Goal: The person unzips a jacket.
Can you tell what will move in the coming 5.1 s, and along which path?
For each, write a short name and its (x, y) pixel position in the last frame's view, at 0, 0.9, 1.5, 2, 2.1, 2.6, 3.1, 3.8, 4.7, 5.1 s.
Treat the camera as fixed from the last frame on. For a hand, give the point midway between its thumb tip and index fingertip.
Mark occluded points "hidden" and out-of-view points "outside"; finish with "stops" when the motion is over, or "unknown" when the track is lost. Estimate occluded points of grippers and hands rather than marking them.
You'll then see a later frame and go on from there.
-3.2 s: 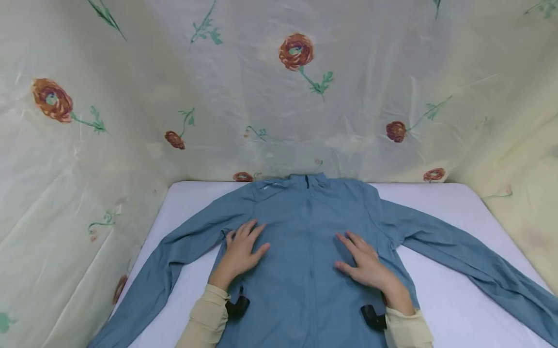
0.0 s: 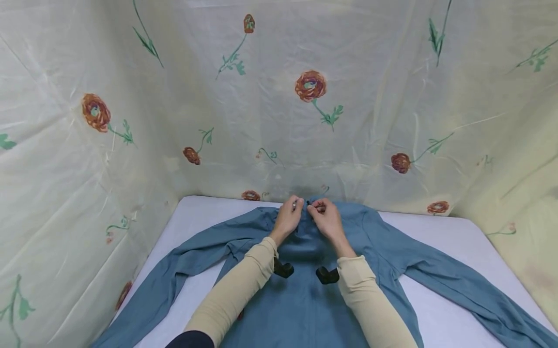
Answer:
right hand: (319, 203) (316, 201) (316, 203) (316, 205) (316, 205) (316, 206) (316, 207) (317, 209) (317, 219) (314, 216)

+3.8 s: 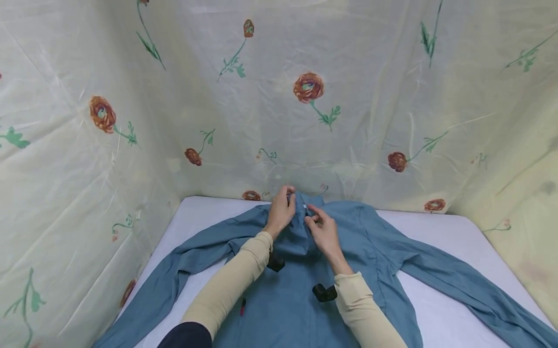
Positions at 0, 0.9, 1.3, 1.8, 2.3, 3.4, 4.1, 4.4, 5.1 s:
right hand: (316, 207) (316, 217) (313, 215) (315, 217) (314, 219) (316, 224) stops

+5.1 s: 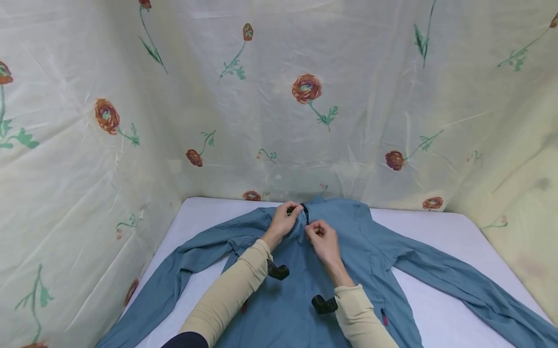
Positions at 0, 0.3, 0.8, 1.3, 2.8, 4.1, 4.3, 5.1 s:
left hand: (311, 205) (310, 204) (310, 202) (307, 200) (315, 220) (311, 217) stops
right hand: (316, 224) (316, 225) (316, 227) (315, 229) (316, 231) (315, 240) (315, 241) (315, 245)

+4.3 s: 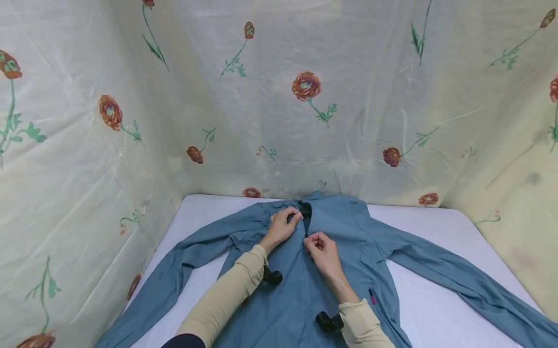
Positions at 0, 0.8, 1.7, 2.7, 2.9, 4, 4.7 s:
left hand: (311, 213) (308, 211) (306, 209) (314, 233) (314, 231) (310, 226) (308, 225)
right hand: (315, 236) (314, 240) (313, 245) (315, 242) (314, 243) (313, 248) (312, 253)

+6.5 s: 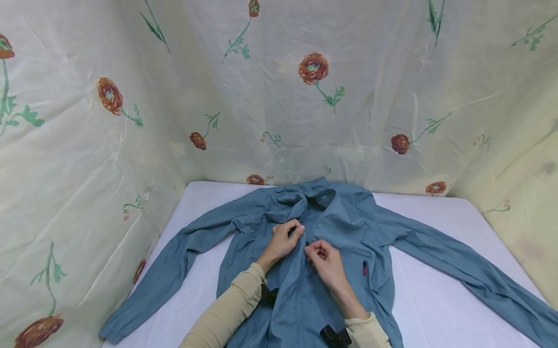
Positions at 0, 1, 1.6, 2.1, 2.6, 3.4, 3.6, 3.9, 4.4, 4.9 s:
left hand: (312, 227) (309, 227) (308, 224) (306, 222) (308, 224) (310, 237) (309, 236) (308, 235) (307, 231) (310, 238)
right hand: (316, 243) (312, 241) (311, 244) (311, 247) (311, 249) (313, 248) (312, 248) (311, 249) (309, 253) (313, 246)

